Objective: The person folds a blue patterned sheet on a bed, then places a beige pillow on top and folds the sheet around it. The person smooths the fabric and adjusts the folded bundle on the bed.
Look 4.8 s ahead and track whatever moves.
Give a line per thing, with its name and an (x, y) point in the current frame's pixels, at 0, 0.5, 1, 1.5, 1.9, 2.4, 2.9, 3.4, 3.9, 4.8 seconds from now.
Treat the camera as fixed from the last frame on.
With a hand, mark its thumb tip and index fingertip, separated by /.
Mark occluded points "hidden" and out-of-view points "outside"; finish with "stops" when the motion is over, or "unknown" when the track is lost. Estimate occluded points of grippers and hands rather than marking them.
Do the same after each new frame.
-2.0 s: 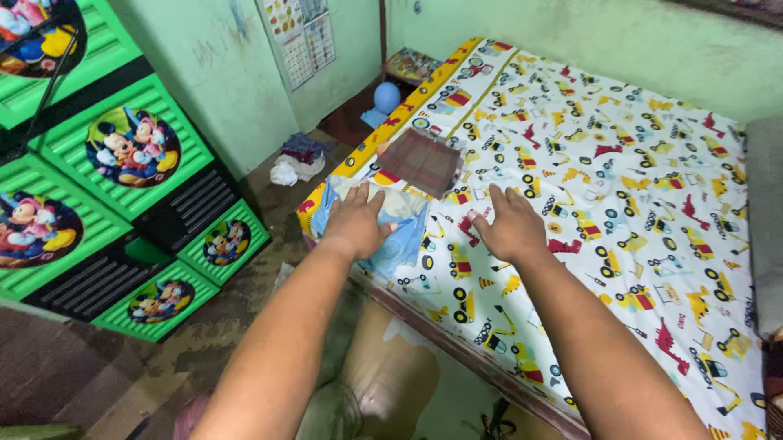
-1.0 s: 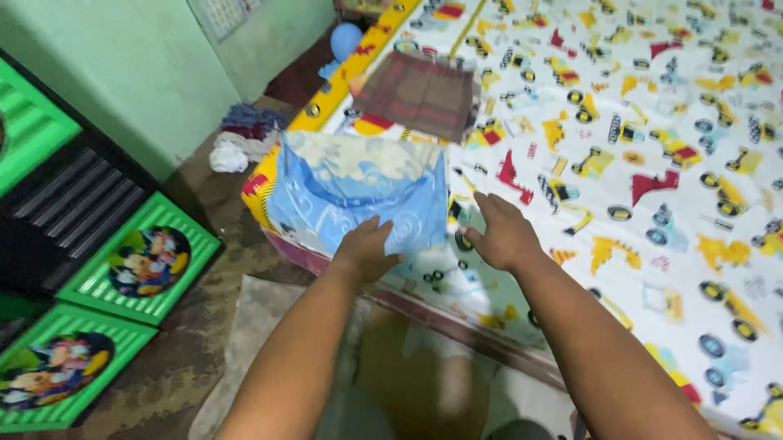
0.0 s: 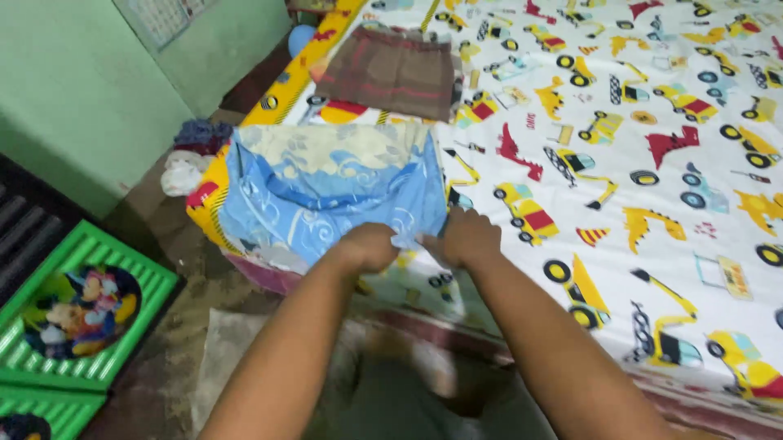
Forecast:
blue patterned pillowcase: (333, 193) (385, 173) (547, 206) (628, 200) (595, 213) (560, 66) (575, 54) (628, 24) (586, 79) (564, 104)
left hand: (396, 248)/(391, 247) (333, 124)/(330, 120) (356, 70)/(356, 77) (389, 58)/(388, 56) (448, 89)/(432, 106) (414, 128)/(412, 139) (439, 117)/(434, 123) (529, 43)/(533, 26) (450, 66)/(452, 47) (415, 133)/(419, 136)
right hand: (422, 236)/(457, 219) (519, 166)/(524, 165) outside outside outside/(765, 135) (593, 128)/(614, 136) (717, 83)/(705, 87) (568, 100)/(567, 93) (661, 128)/(658, 126) (544, 190)/(544, 168)

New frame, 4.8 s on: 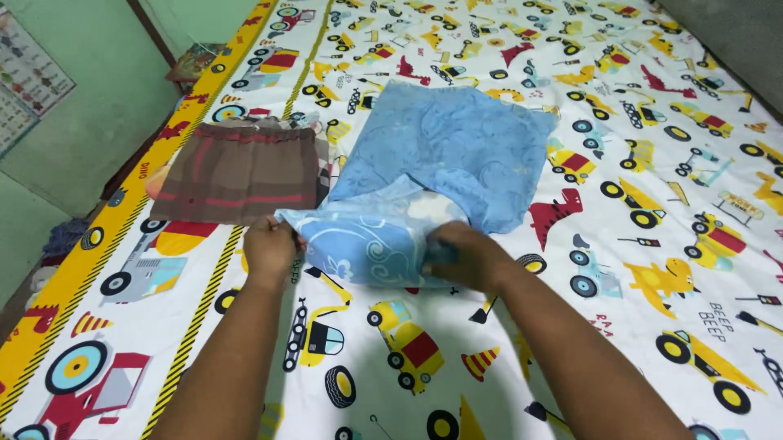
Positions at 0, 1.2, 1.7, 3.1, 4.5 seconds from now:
blue patterned pillowcase: (422, 183) (421, 210) (425, 217) (420, 216) (446, 177)
left hand: (284, 225)/(290, 226) (407, 316)/(411, 293) (443, 350)/(433, 337) (426, 352)/(428, 351) (387, 264)/(391, 248)
right hand: (432, 269)/(427, 243) (476, 296)/(469, 293) (472, 329)/(464, 322) (447, 270)/(447, 272) (500, 210)/(504, 201)

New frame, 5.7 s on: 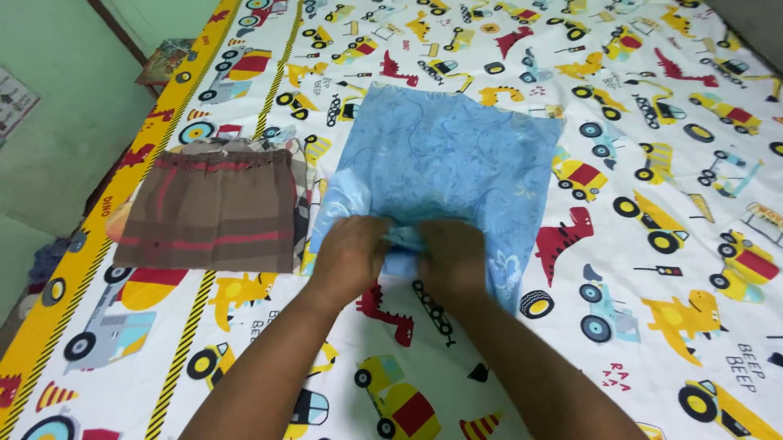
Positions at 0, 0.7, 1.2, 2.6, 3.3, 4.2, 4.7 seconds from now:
blue patterned pillowcase: (440, 183) (439, 195) (440, 227) (440, 241) (443, 251) (426, 272) (431, 265)
left hand: (383, 240)/(391, 233) (322, 275)/(326, 282) (332, 272)/(334, 263) (361, 328)/(362, 315) (316, 331)/(332, 317) (382, 353)/(386, 346) (299, 297)/(315, 304)
right hand: (414, 252)/(421, 229) (435, 257)/(427, 237) (381, 336)/(386, 320) (404, 310)/(397, 309) (420, 295)/(415, 274) (466, 322)/(461, 284) (526, 270)/(543, 273)

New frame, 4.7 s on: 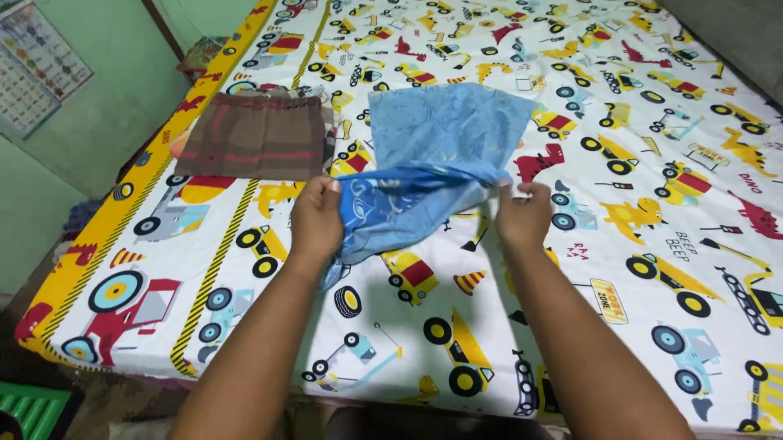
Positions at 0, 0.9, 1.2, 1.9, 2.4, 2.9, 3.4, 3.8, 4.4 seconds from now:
blue patterned pillowcase: (431, 171) (430, 178) (425, 173) (428, 178) (435, 167) (459, 189) (460, 192) (453, 161) outside
left hand: (332, 184)/(342, 192) (389, 228)/(376, 227) (386, 253)/(382, 230) (427, 229)/(427, 229) (445, 207)/(449, 204) (356, 263)/(357, 238) (322, 209)/(325, 190) (327, 167)/(336, 156) outside
right hand: (504, 184)/(517, 190) (452, 250)/(468, 234) (426, 225)/(424, 208) (473, 196)/(466, 185) (450, 222)/(445, 201) (634, 170)/(625, 174) (635, 166)/(630, 163) (587, 129)/(583, 130) outside

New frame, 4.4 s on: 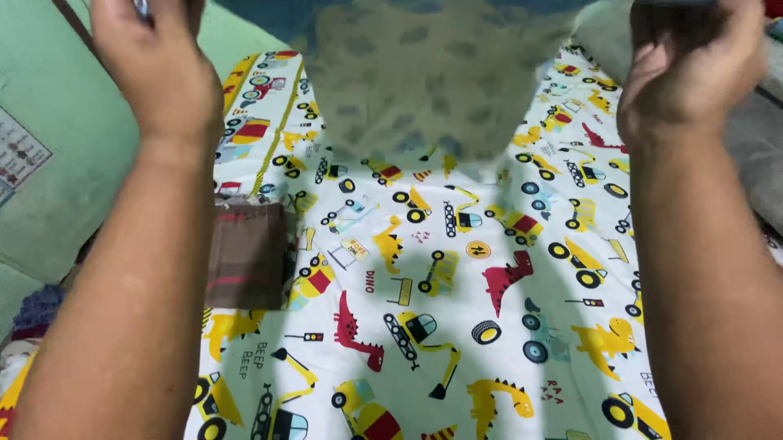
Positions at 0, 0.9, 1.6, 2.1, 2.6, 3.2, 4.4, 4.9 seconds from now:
blue patterned pillowcase: (428, 61) (418, 257) (425, 270) (422, 279) (421, 281) (419, 275) stops
left hand: (175, 5)/outside (277, 343)/(283, 335) (342, 317)/(342, 301) (339, 285)/(342, 279) (363, 296)/(364, 295) (348, 285)/(331, 282) (363, 231)/(341, 219) (379, 198)/(362, 186)
right hand: outside (552, 361)/(545, 361) (498, 307)/(497, 292) (499, 281)/(502, 276) (483, 289)/(479, 283) (504, 274)/(519, 268) (468, 232)/(482, 219) (456, 203)/(470, 188)

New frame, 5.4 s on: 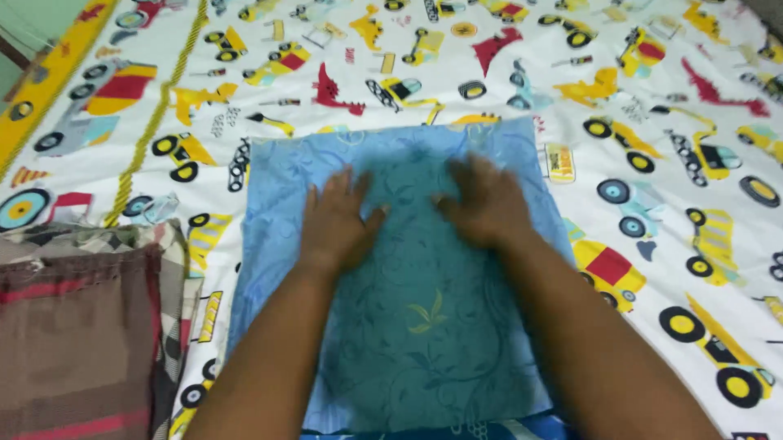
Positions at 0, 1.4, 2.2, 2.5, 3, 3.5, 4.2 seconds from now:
left hand: (382, 208)/(364, 174) (389, 295)/(363, 255) (354, 406)/(333, 351) (374, 426)/(346, 373) outside/(281, 439) outside outside
right hand: (441, 199)/(455, 164) (441, 261)/(443, 217) (461, 394)/(470, 335) (441, 401)/(456, 339) outside/(521, 413) outside outside

